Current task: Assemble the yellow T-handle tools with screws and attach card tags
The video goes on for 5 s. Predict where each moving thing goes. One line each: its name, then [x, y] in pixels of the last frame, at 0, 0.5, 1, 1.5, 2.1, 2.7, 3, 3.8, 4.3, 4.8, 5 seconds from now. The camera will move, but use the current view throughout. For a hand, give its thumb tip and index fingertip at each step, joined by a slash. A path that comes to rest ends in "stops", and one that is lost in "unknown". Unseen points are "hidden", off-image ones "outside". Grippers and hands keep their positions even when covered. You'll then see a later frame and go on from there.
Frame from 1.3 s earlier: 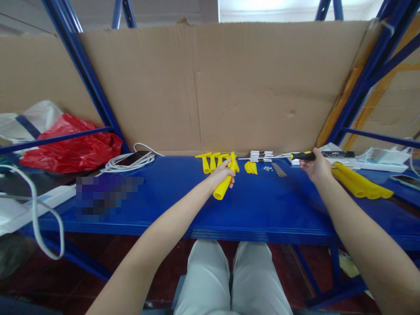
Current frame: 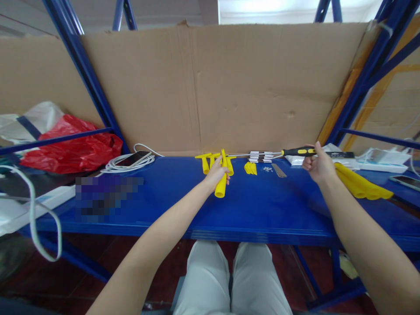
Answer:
right hand: [314, 141]/[306, 146] [314, 142]/[312, 149] stops

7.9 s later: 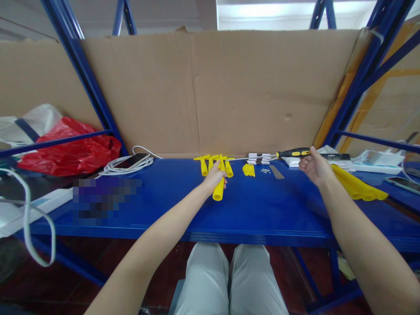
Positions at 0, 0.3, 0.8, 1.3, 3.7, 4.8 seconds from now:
black and yellow screwdriver: [283, 154] [283, 154] [283, 156] [284, 155] [261, 179] [258, 178]
right hand: [307, 142]/[306, 153] [304, 146]/[306, 154] [304, 147]/[308, 156] [308, 141]/[305, 151] [273, 178]/[279, 180] [259, 154]/[267, 154]

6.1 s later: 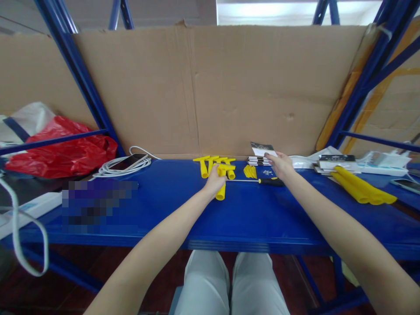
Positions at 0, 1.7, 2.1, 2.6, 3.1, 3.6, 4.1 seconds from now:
yellow T-handle tool: hidden [242, 173] [245, 179] [246, 182] [246, 183] [253, 184] [257, 184]
black and white card tag: [263, 150] [239, 160] [240, 160] [243, 158] [244, 154] [243, 158] [243, 160]
right hand: [263, 153]/[269, 150] [246, 165]/[255, 166] [247, 164]/[256, 165] [250, 162]/[257, 164] [251, 160]/[260, 164] [250, 159]/[260, 163] [251, 163]/[256, 157]

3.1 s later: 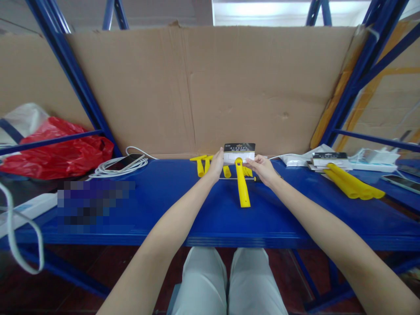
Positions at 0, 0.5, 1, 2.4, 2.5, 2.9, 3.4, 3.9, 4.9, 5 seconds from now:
yellow T-handle tool: [241, 181] [248, 182] [253, 182] [254, 180] [254, 180] [254, 181] [255, 180] [285, 165] [323, 187] [322, 186]
black and white card tag: [239, 153] [238, 156] [239, 159] [235, 160] [234, 160] [233, 161] [234, 161] [263, 143] [300, 167] [299, 166]
left hand: [224, 146]/[230, 150] [234, 158]/[233, 154] [233, 161]/[232, 157] [227, 162]/[221, 150] [227, 162]/[221, 150] [226, 163]/[221, 151] [228, 161]/[222, 151] [233, 157]/[226, 152] [234, 162]/[229, 156] [234, 163]/[230, 156]
right hand: [245, 159]/[254, 162] [245, 158]/[255, 162] [246, 162]/[251, 156] [237, 171]/[241, 159] [238, 171]/[241, 161] [239, 172]/[235, 164] [240, 170]/[237, 167] [268, 153]/[264, 153] [307, 176]/[301, 173] [307, 175]/[300, 169]

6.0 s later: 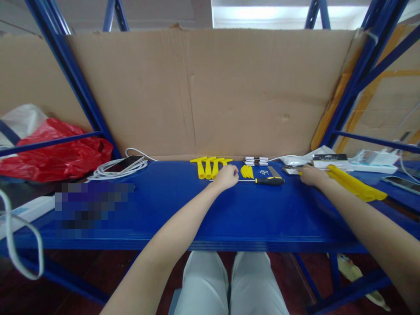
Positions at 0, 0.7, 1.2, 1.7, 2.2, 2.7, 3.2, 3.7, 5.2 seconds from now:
yellow T-handle tool: [225, 164] [225, 168] [228, 163] [253, 163] [249, 166] [242, 172] stops
left hand: [236, 175]/[239, 176] [232, 177]/[232, 173] [225, 166]/[228, 164] [243, 169]/[250, 166] [239, 175]/[250, 166] [235, 177]/[245, 170] stops
right hand: [301, 175]/[295, 172] [276, 166]/[272, 164] [273, 167]/[269, 165] [272, 160]/[270, 158] [260, 165]/[256, 161] [277, 170]/[280, 173] [272, 174]/[280, 176] [273, 173]/[278, 177] [275, 163]/[277, 168]

